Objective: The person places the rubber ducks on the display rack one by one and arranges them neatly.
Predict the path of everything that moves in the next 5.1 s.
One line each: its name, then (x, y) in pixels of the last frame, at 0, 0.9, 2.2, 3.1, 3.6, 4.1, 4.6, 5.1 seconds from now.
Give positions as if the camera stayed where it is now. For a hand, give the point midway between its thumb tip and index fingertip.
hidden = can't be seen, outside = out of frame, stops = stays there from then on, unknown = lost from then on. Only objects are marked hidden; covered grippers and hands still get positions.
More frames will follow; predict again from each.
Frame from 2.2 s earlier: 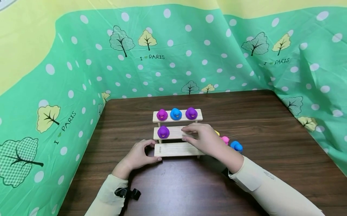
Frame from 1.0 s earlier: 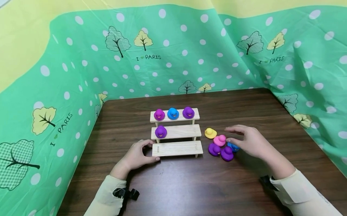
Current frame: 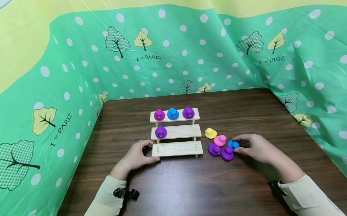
blue rubber duck: (234, 145) (234, 144) (213, 135) (188, 132) (180, 132) (175, 132) stops
right hand: (239, 145) (240, 145) (220, 136) (194, 133) (185, 132) (179, 133) (178, 132) (184, 132)

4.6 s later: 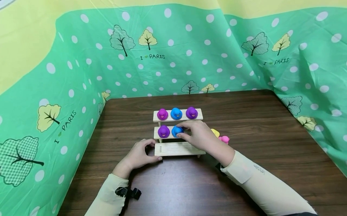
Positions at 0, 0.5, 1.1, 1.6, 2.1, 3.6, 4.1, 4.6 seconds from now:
purple rubber duck: (230, 156) (230, 156) (230, 156) (230, 156) (230, 154) (238, 155) (237, 151) (228, 143)
right hand: (182, 132) (187, 133) (212, 135) (230, 142) (236, 152) (243, 157) (243, 152) (234, 145)

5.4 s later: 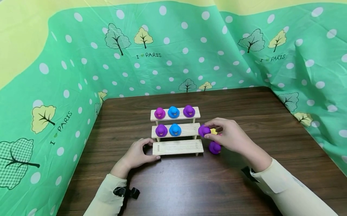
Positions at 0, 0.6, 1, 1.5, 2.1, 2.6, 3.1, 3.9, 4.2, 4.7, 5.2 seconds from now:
purple rubber duck: (204, 131) (192, 128) stops
purple rubber duck: (215, 148) (215, 148) (215, 148) (215, 148) (215, 148) (216, 151) (217, 151) (216, 150) (213, 148) (201, 148) (186, 148)
right hand: (210, 132) (198, 129) (196, 130) (212, 134) (224, 150) (222, 154) (223, 154) (222, 151) (218, 150) (206, 151) (191, 150)

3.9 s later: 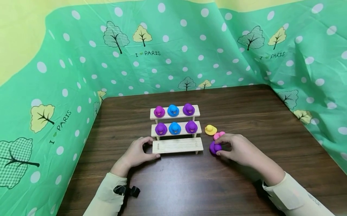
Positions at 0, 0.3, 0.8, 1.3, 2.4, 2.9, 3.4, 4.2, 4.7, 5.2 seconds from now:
purple rubber duck: (216, 148) (213, 147) (201, 147) (186, 146) (165, 146) (162, 146) stops
right hand: (222, 149) (218, 148) (206, 149) (191, 149) (169, 148) (165, 147) (164, 147) (168, 148) (185, 150) (207, 144)

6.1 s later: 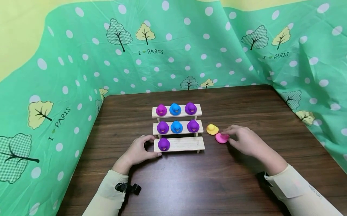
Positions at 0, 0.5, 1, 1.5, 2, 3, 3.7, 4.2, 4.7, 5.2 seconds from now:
light pink rubber duck: (222, 137) (225, 140) (226, 140) (226, 141) (223, 140) (201, 145) (188, 146) (181, 144) (178, 143) (178, 143)
right hand: (231, 137) (232, 141) (231, 141) (231, 141) (228, 140) (206, 145) (192, 147) (184, 145) (181, 144) (181, 144)

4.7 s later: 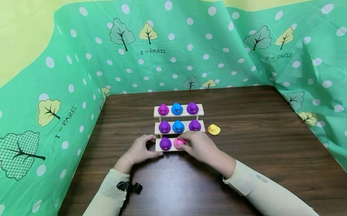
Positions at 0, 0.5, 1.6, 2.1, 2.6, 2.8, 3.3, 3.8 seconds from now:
right hand: (182, 144) (182, 144) (208, 143) (223, 127) (219, 129) (219, 129) (219, 131) (222, 131)

